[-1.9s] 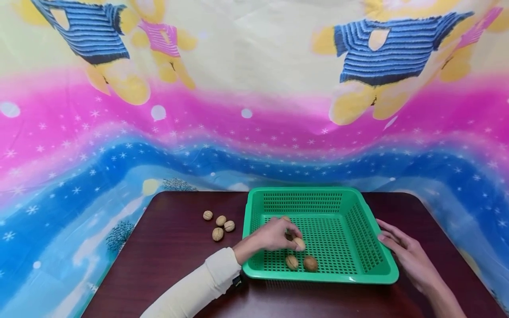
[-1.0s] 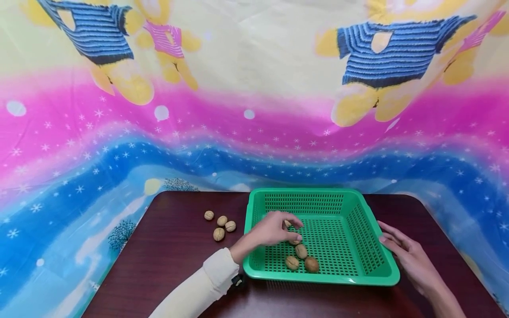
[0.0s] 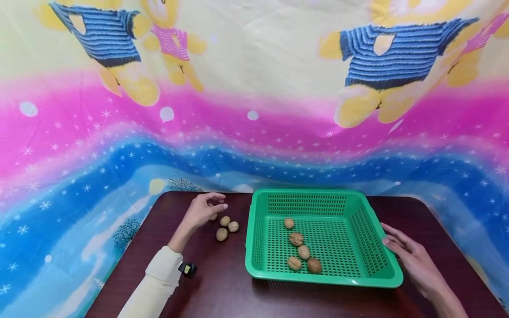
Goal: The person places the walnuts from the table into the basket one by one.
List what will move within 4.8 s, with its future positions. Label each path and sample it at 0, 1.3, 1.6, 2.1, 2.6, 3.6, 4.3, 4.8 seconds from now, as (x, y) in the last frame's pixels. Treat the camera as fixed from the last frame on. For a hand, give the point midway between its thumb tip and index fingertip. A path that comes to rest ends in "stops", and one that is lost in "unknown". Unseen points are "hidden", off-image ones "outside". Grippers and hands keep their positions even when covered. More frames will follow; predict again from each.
light brown walnut: (212, 216) (212, 215) (212, 214) (228, 201) (264, 198) (291, 217) (292, 239) (293, 242)
left hand: (229, 203) (215, 214) (215, 212) (233, 199) (269, 198) (298, 218) (299, 242) (300, 244)

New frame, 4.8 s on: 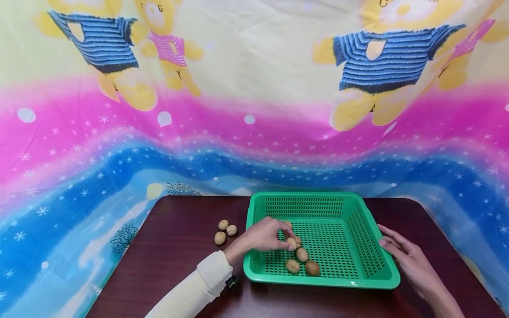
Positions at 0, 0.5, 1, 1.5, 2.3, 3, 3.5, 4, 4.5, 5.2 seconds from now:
light brown walnut: (291, 244) (290, 256) stops
light brown walnut: (224, 225) (224, 225) (224, 225) (224, 225) (224, 225) (223, 223) (228, 209) (252, 197) (278, 200) (294, 218)
left hand: (298, 246) (298, 240) (288, 221) (241, 207) (226, 218) (227, 222) (233, 208) (258, 196) (283, 200) (300, 218)

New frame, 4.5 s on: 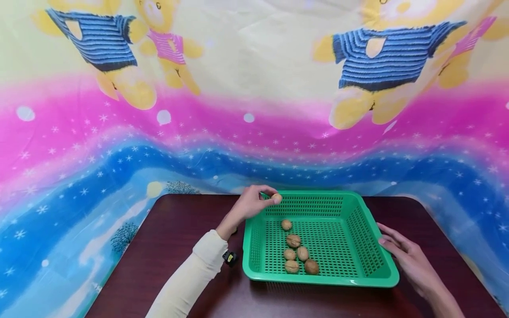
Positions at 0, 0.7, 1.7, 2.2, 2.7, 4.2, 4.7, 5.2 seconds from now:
light brown walnut: (277, 199) (293, 216) (294, 228) stops
light brown walnut: (219, 235) (219, 235) (219, 235) (219, 235) (219, 235) (219, 235) (219, 234) (231, 215)
left hand: (282, 198) (299, 217) (299, 221) (298, 215) (264, 201) (224, 234) (224, 232) (236, 213)

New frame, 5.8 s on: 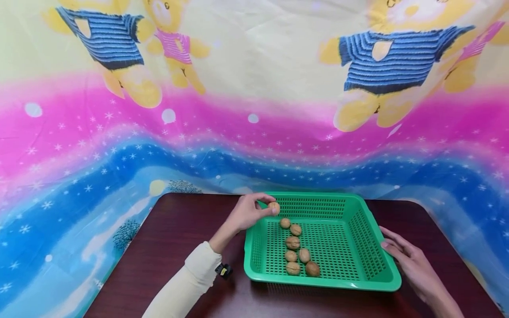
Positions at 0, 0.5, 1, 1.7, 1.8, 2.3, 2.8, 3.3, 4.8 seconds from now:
light brown walnut: (274, 208) (290, 211) (290, 218) (280, 236) stops
left hand: (279, 207) (295, 209) (296, 217) (295, 222) (295, 222) (295, 216) (258, 198) (239, 214) (237, 222)

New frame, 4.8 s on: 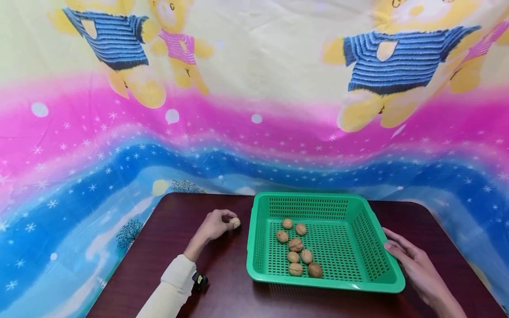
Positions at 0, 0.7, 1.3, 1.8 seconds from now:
light brown walnut: (235, 223) (253, 203) (283, 205) (293, 214)
left hand: (240, 222) (258, 202) (289, 205) (300, 215)

